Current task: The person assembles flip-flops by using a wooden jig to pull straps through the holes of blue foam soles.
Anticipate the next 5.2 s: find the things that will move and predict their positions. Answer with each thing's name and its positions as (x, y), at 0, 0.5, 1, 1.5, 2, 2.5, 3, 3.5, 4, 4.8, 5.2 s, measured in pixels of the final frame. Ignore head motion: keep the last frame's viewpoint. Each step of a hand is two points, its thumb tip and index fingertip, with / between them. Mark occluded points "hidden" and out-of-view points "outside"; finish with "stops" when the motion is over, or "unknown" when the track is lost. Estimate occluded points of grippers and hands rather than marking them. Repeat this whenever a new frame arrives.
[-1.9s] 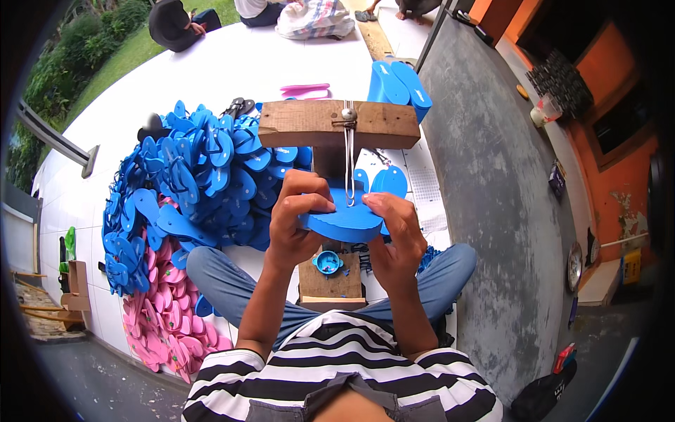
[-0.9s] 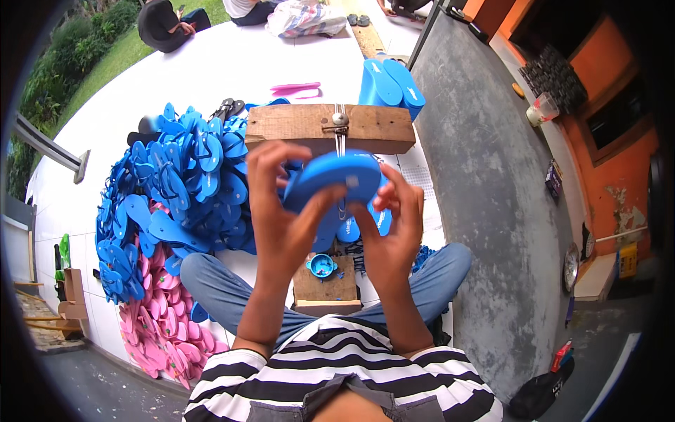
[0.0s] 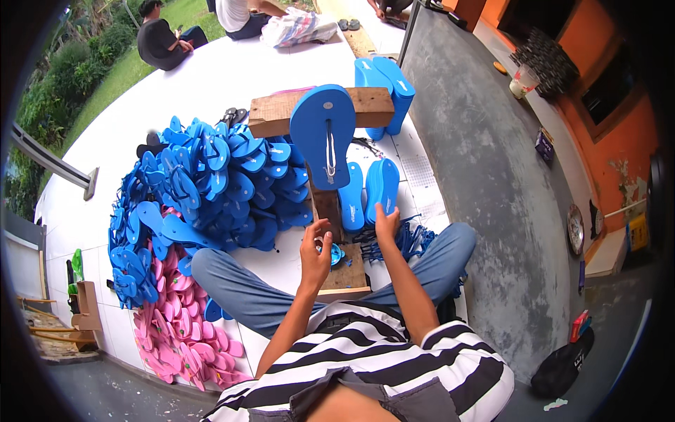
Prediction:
blue foam flip-flop sole: (324, 135) (324, 135) (324, 135) (324, 135) (304, 96) (308, 98) (292, 131) stops
blue foam flip-flop sole: (382, 190) (345, 222) (327, 189) (325, 147) (321, 149) (330, 146) (325, 132) (332, 139) stops
left hand: (332, 233)/(327, 220) (340, 232)/(335, 216) (325, 206)/(310, 184) (318, 147)/(288, 143) (314, 126)/(291, 89) (309, 150)/(293, 111) (319, 182)/(323, 161) (313, 187)/(332, 160) (307, 196)/(330, 170) (258, 161)/(246, 117) (269, 165)/(262, 120)
right hand: (375, 205)/(392, 206) (352, 270)/(381, 233) (346, 206)/(352, 184) (341, 164)/(362, 126) (338, 137)/(332, 109) (331, 159)/(324, 154) (341, 181)/(332, 156) (345, 210)/(348, 201) (346, 267)/(330, 254) (385, 224)/(339, 217) (358, 180)/(334, 149)

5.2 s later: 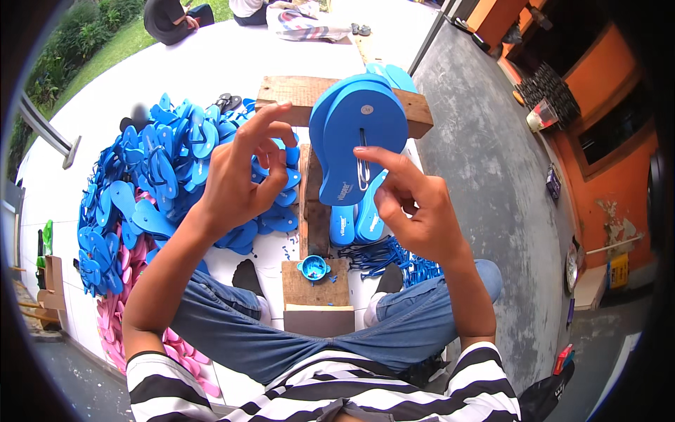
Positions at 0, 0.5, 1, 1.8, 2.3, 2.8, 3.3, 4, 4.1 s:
blue flip-flop strap: hidden hidden hidden hidden hidden hidden (400, 237) (338, 258) (336, 259)
left hand: (277, 161)/(284, 101) (275, 161)/(283, 105) (289, 177)/(316, 146) (291, 213)/(319, 196) (291, 210)/(319, 200) (302, 243)/(326, 236) (318, 255)/(330, 245) (347, 268)/(346, 269) (346, 268)/(345, 269)
right hand: (387, 198)/(365, 156) (386, 186)/(367, 159) (376, 191)/(356, 161) (323, 220)/(335, 194) (324, 276)/(327, 276) (398, 245)/(398, 235) (415, 235)/(417, 233) (378, 250)/(382, 249) (381, 255)/(386, 250)

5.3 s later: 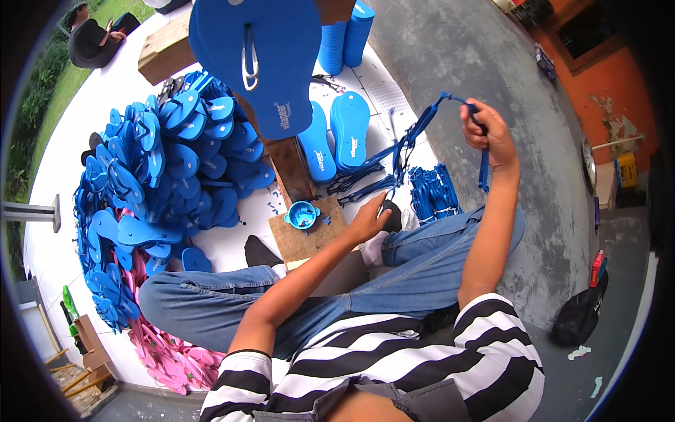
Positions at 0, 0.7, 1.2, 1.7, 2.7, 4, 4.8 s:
blue flip-flop strap: hidden hidden hidden hidden (337, 162) (310, 189) (278, 190)
blue flip-flop strap: (469, 114) (452, 132) (423, 113) (395, 138) (392, 139) (318, 249) (318, 249)
left hand: (389, 210)/(385, 194) (420, 165)/(402, 130) (418, 148)/(413, 139) (407, 182)/(404, 172) (340, 161)/(347, 172) (314, 189)/(304, 174) (253, 176)/(261, 168)
right hand: (475, 115)/(467, 120) (458, 131)/(451, 139) (423, 103)/(418, 120) (396, 135)/(391, 143) (388, 149)/(384, 150) (311, 172)/(295, 159) (302, 208)/(289, 216)

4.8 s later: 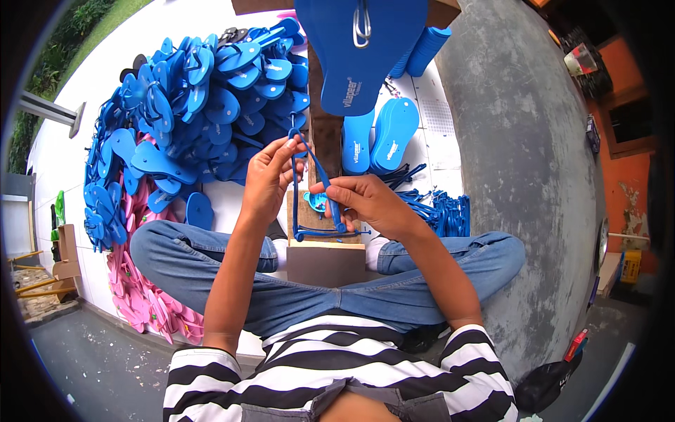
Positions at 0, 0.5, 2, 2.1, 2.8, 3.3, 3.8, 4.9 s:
blue foam flip-flop sole: (359, 40) (359, 40) (358, 20) (355, 19) (360, 35) (362, 75) (363, 57) (343, 129)
blue flip-flop strap: (311, 164) (319, 173) (368, 71) (367, 61) (403, 72) (385, 82) (369, 91) (353, 233)
left hand: (290, 142)/(300, 138) (315, 163)/(314, 151) outside outside (361, 24)/outside (348, 50)/(340, 27) (352, 39)/(347, 21) (323, 139)/(310, 106)
right hand: (330, 189)/(313, 193) (333, 178)/(333, 157) (380, 90)/(383, 65) (384, 89)/(382, 60) (401, 57)/(417, 26) (376, 58)/(386, 41) (378, 36)/(385, 26) (361, 187)/(318, 212)

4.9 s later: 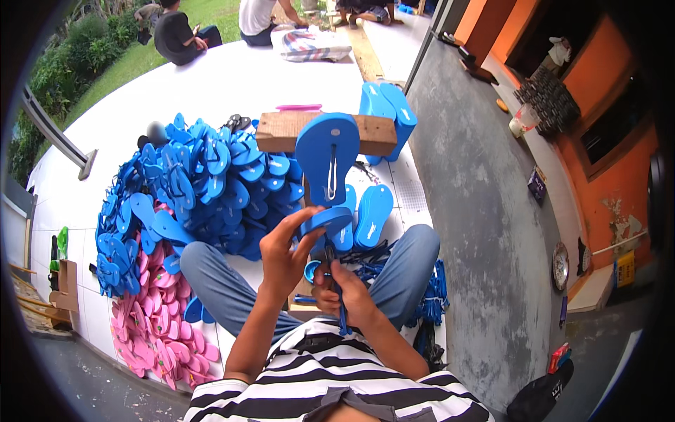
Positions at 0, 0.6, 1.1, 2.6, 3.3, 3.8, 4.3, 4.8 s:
blue foam flip-flop sole: (329, 224) (345, 237) (343, 214) (341, 167) (341, 167) (341, 167) (341, 167) (339, 161)
blue flip-flop strap: (337, 290) hidden hidden (340, 255) (335, 254) (336, 230) (341, 229) (336, 231)
left hand: (316, 232)/(308, 213) (315, 239)/(315, 211) (328, 218)/(319, 195) (342, 290)/(336, 288) (303, 294)/(303, 291) (340, 249)/(339, 240) (315, 198)/(312, 192) (336, 146)/(335, 123)
right hand: (341, 261)/(315, 277) (345, 244)/(358, 225) (332, 235)/(354, 192) (341, 271)/(336, 270) (343, 279)/(339, 279) (357, 240)/(349, 227) (356, 204)/(348, 201) (339, 202)/(337, 204)

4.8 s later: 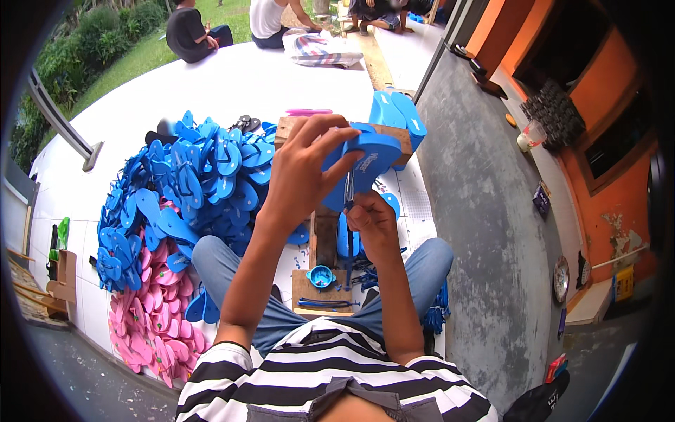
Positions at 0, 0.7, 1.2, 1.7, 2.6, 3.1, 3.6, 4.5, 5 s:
blue foam flip-flop sole: (356, 169) (359, 188) (365, 201) (367, 203) (365, 293) (330, 273) (340, 245) (345, 157) (339, 168)
blue flip-flop strap: (349, 237) (364, 215) (344, 289) (344, 272) (332, 326) (313, 283) (331, 276) (321, 249) (321, 198)
left hand: (356, 154)/(356, 131) (342, 173)/(341, 160) (365, 184)/(363, 190) (369, 201)/(363, 189) (356, 281)/(360, 262) (329, 256)/(322, 246) (333, 251)/(334, 230) (355, 165)/(322, 121) (329, 267)/(336, 259)
right hand: (354, 209)/(351, 211) (383, 193)/(394, 181) (361, 194)/(365, 171) (359, 208)/(360, 184) (357, 273)/(375, 249) (325, 277)/(335, 276) (358, 263)/(361, 243) (356, 185)/(365, 183) (312, 292)/(310, 285)

